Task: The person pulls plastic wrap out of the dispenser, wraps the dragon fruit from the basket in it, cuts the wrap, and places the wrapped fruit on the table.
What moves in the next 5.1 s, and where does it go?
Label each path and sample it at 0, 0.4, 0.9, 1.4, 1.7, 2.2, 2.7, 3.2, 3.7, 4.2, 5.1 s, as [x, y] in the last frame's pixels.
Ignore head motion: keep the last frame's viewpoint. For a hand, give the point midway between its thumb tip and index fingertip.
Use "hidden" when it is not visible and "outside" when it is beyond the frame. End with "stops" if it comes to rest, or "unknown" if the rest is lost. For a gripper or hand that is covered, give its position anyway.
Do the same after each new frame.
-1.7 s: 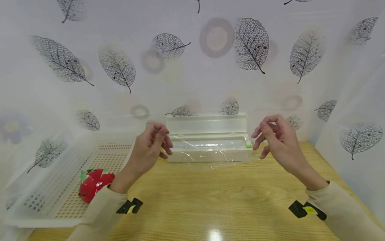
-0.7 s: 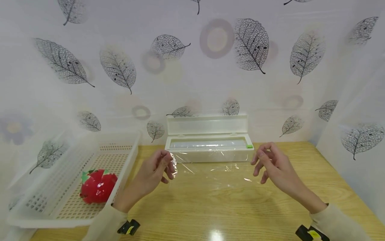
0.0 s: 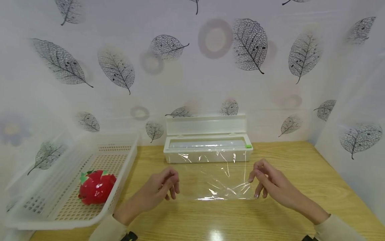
clear plastic wrap sheet: [212, 177] [212, 180] [210, 177] [211, 177] [209, 178] [211, 188] [211, 193] stops
left hand: [177, 181] [176, 190] [167, 182] [164, 179] [164, 187] [172, 217] [172, 228] [171, 230] [167, 228] [163, 228] [213, 215]
right hand: [255, 173] [256, 181] [264, 178] [266, 180] [265, 190] [260, 216] [257, 229] [256, 235] [256, 236] [262, 234] [243, 175]

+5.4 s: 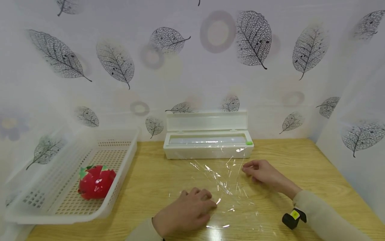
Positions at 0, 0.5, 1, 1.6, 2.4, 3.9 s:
left hand: [213, 212] [213, 213] [212, 214] [211, 214] [210, 213] [190, 199]
right hand: [243, 170] [243, 172] [245, 173] [248, 167] [245, 218] [247, 218]

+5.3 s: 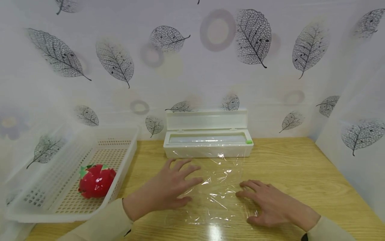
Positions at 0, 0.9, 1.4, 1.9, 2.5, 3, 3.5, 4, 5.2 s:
red dragon fruit: [97, 181] [97, 181] [97, 181] [97, 181] [97, 181] [98, 182] [101, 169] [104, 166] [106, 160]
left hand: [196, 190] [176, 164] [155, 151] [137, 150] [112, 159] [110, 174] [111, 161] [108, 168] [113, 161]

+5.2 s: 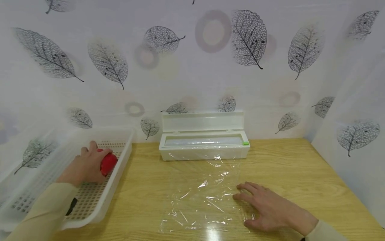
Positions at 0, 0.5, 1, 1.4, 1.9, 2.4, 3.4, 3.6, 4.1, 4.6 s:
red dragon fruit: [99, 164] [96, 155] [94, 149] [96, 149] [98, 149] [98, 148] [105, 148] [108, 147] [112, 149] [119, 149]
left hand: [107, 164] [104, 155] [102, 151] [106, 151] [109, 152] [108, 151] [117, 151] [120, 151] [125, 151] [131, 153]

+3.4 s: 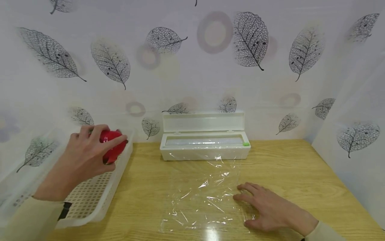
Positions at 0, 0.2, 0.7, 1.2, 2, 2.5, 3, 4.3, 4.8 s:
red dragon fruit: [108, 147] [110, 146] [115, 148] [122, 148] [134, 152] [146, 157] [157, 159] [185, 168] [188, 169]
left hand: [119, 150] [122, 150] [127, 151] [133, 153] [146, 158] [158, 164] [169, 166] [194, 177] [198, 177]

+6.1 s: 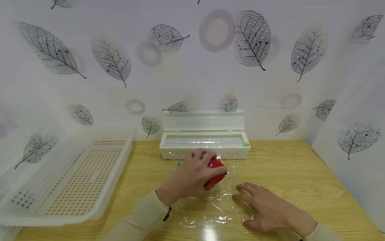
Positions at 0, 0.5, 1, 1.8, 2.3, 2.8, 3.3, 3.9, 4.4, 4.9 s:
left hand: [219, 181] [218, 180] [220, 180] [222, 176] [219, 172] [187, 209] [170, 228] [170, 219] [173, 204] [172, 194]
right hand: [237, 211] [238, 211] [237, 212] [238, 212] [238, 212] [237, 213] [241, 210] [251, 234] [251, 228] [252, 218]

